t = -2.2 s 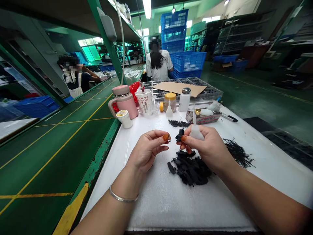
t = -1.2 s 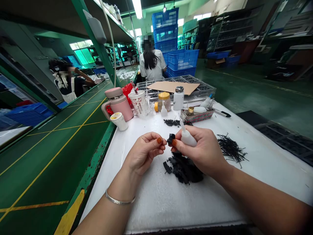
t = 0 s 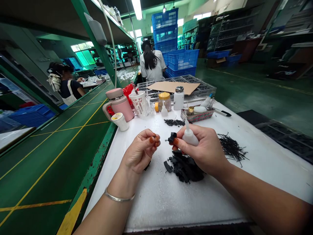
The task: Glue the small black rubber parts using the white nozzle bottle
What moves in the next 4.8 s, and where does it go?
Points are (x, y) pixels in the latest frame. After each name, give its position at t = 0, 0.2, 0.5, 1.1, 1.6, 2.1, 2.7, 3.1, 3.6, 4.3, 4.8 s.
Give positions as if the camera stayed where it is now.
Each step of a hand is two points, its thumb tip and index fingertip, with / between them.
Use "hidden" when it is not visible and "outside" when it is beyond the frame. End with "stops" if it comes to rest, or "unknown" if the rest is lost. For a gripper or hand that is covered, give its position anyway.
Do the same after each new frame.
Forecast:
left hand: (157, 139)/(152, 136) (159, 139)/(155, 139) (161, 141)/(159, 141) (164, 143)/(161, 144) (164, 143)/(160, 142) (156, 137)/(155, 136) (163, 139)/(160, 139) (165, 139)/(161, 139) (166, 141)/(162, 140) (167, 141)/(163, 141) (167, 142)/(162, 143)

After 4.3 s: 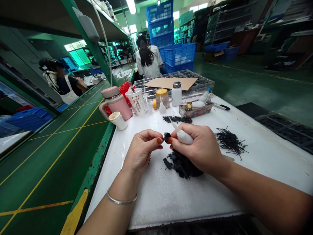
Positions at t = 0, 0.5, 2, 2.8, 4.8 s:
small black rubber part: (167, 137) (167, 137) (164, 146) (164, 145) (166, 139)
left hand: (164, 139)/(161, 139) (165, 139)/(160, 141) (162, 149)/(159, 148) (165, 148)/(159, 146) (161, 141)/(161, 138)
right hand: (171, 139)/(172, 143) (171, 139)/(171, 144) (166, 149)/(170, 150) (163, 149)/(169, 148) (167, 136)/(169, 144)

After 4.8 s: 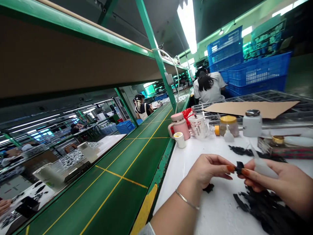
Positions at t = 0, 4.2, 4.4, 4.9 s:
white nozzle glue bottle: (263, 168) (265, 162) (279, 155) (294, 150)
left hand: (234, 168)/(231, 166) outside (204, 171)/(199, 177) (233, 167)/(237, 166)
right hand: (240, 165)/(243, 175) (251, 166)/(252, 161) (257, 157)/(258, 158) (265, 148)/(268, 151)

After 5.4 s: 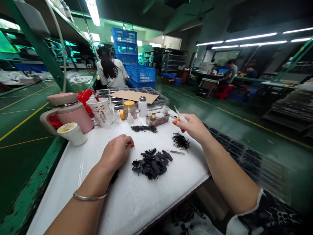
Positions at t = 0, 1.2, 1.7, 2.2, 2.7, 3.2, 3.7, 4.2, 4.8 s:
white nozzle glue bottle: (182, 118) (150, 123) (152, 126) (150, 128) (150, 128) (152, 130) (153, 133) (147, 143) (149, 132)
small black rubber part: hidden hidden hidden (105, 167) (114, 158) (131, 141) (135, 140) stops
left hand: (131, 143)/(132, 147) (134, 134)/(134, 134) (133, 146)/(134, 147) (111, 160)/(108, 161) (113, 154)/(111, 155) (131, 136)/(128, 139) (135, 137)/(133, 138) (136, 137)/(134, 138) (136, 134)/(134, 136)
right hand: (173, 122)/(177, 126) (136, 130)/(141, 131) (139, 130)/(143, 133) (137, 132)/(143, 135) (137, 134)/(143, 136) (138, 136)/(142, 137) (140, 137)/(143, 139) (147, 142)/(141, 145) (137, 138)/(141, 140)

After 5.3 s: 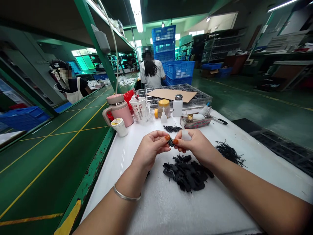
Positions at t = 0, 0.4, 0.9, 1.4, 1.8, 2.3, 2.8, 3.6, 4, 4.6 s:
white nozzle glue bottle: (185, 136) (185, 135) (191, 131) (189, 124) (200, 122) (198, 124) (199, 124) (200, 123) (190, 132) (186, 139)
small black rubber part: (170, 141) (174, 140) (165, 134) (165, 134) (163, 135) (163, 136) (164, 136) (164, 135) (170, 139) (171, 144)
left hand: (172, 137)/(170, 136) (174, 140)/(173, 138) (166, 134)/(165, 133) (165, 132)/(164, 131) (163, 132)/(162, 133) (163, 133)/(162, 134) (163, 133)/(162, 135) (163, 132)/(162, 134) (168, 137)/(170, 135) (172, 141)/(172, 138)
right hand: (171, 141)/(177, 143) (173, 139)/(178, 142) (176, 134)/(178, 136) (184, 126)/(180, 126) (188, 126)/(194, 122) (189, 125)/(190, 123) (189, 126)/(191, 124) (191, 123)/(193, 122) (178, 137)/(179, 134) (172, 146)/(172, 145)

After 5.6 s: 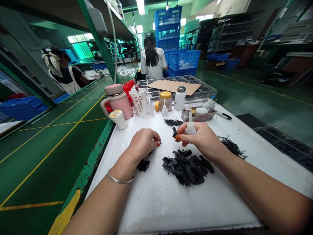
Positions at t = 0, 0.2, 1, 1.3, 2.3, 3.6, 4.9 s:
white nozzle glue bottle: (190, 129) (190, 129) (196, 129) (197, 130) (198, 136) (195, 143) (195, 137)
tiny black ring: (160, 144) (161, 142) (169, 132) (170, 133) hidden hidden hidden
left hand: (157, 143)/(161, 142) (158, 142)/(163, 144) (169, 133)/(167, 127) (171, 133)/(169, 129) (170, 132)/(166, 131) (172, 137)/(168, 137) (176, 136)/(171, 136)
right hand: (176, 137)/(178, 135) (175, 137)/(177, 135) (178, 134)/(182, 133) (180, 135)/(182, 133) (181, 135)/(183, 134) (183, 140)/(182, 141) (181, 138)/(181, 141)

